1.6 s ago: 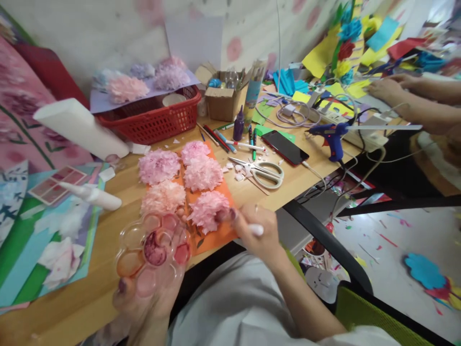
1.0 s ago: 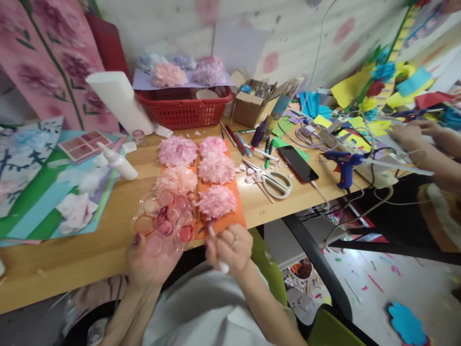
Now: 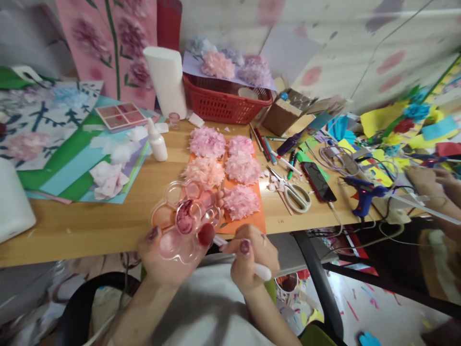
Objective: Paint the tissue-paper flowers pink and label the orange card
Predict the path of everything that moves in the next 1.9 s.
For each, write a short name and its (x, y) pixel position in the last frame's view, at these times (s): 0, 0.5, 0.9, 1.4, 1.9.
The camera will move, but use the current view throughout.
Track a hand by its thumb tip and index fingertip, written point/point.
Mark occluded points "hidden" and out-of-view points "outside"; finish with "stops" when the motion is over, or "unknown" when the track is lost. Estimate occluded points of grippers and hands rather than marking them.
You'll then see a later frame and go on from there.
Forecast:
clear flower-shaped blush palette: (185, 221) (181, 219) (172, 212) (168, 210) (162, 208)
white-handled makeup brush: (236, 254) (237, 256) (250, 207) (236, 228) (242, 229)
left hand: (157, 224)/(190, 199) (160, 221)/(183, 205) (144, 216)/(185, 191) (144, 213)/(177, 191) (148, 212)/(162, 191)
right hand: (253, 242)/(227, 258) (242, 237)/(221, 257) (240, 184)/(236, 214) (222, 218)/(239, 231) (226, 222)/(238, 236)

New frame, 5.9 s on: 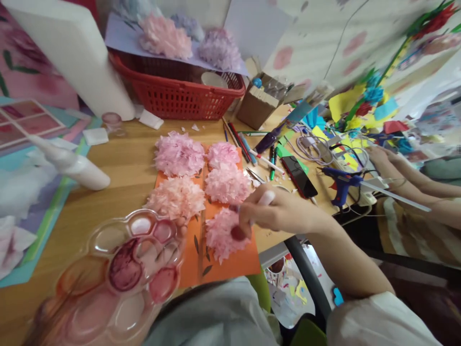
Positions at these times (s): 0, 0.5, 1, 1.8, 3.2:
clear flower-shaped blush palette: hidden (128, 289) outside outside (148, 291)
white-handled makeup brush: (252, 214) (274, 237) outside outside (238, 232)
right hand: (233, 210)/(246, 238) (258, 221)/(262, 250) (335, 319)/outside outside (226, 216)/(236, 243)

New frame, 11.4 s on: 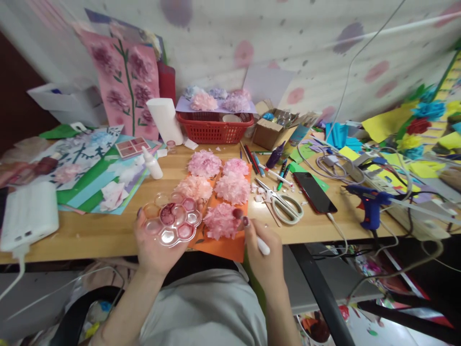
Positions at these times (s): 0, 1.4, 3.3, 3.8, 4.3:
white-handled makeup brush: (251, 232) (261, 213) (203, 198) (247, 209) (238, 244)
right hand: (244, 225)/(244, 246) (242, 207)/(240, 227) (196, 195)/(209, 198) (234, 204)/(245, 219) (233, 233)/(246, 248)

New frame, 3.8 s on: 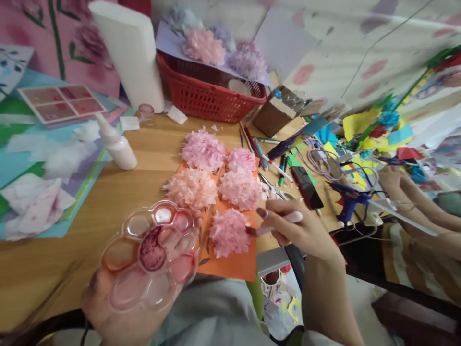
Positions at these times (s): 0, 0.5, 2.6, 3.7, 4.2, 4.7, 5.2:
clear flower-shaped blush palette: hidden (145, 241) (87, 236) (80, 219) (95, 223) (89, 226) (89, 226)
white-handled makeup brush: (274, 225) (269, 273) (273, 218) (264, 216) (277, 218) (304, 225) (332, 237)
orange card with tissue-paper flowers: (216, 202) (216, 202) (217, 187) (209, 207) (219, 202) (241, 203) (311, 152)
right hand: (256, 217)/(269, 235) (263, 261)/(276, 275) (259, 213)/(258, 193) (250, 210)/(251, 198) (267, 213)/(261, 181) (294, 225)/(288, 181) (343, 213)/(340, 197)

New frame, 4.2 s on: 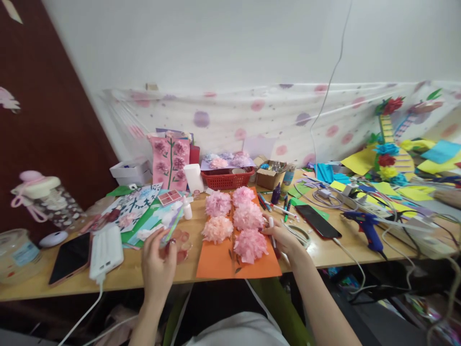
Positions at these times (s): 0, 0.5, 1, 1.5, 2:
white-handled makeup brush: (274, 237) (286, 235) (319, 246) (306, 237) (313, 240)
orange card with tissue-paper flowers: (235, 234) (246, 228) (279, 189) (307, 171) (313, 165)
left hand: (174, 239)/(167, 231) (216, 211)/(215, 204) unknown
right hand: (262, 232)/(257, 214) (272, 231)/(269, 209) (313, 223)/(310, 214) (311, 216)/(308, 202) (322, 217)/(319, 208)

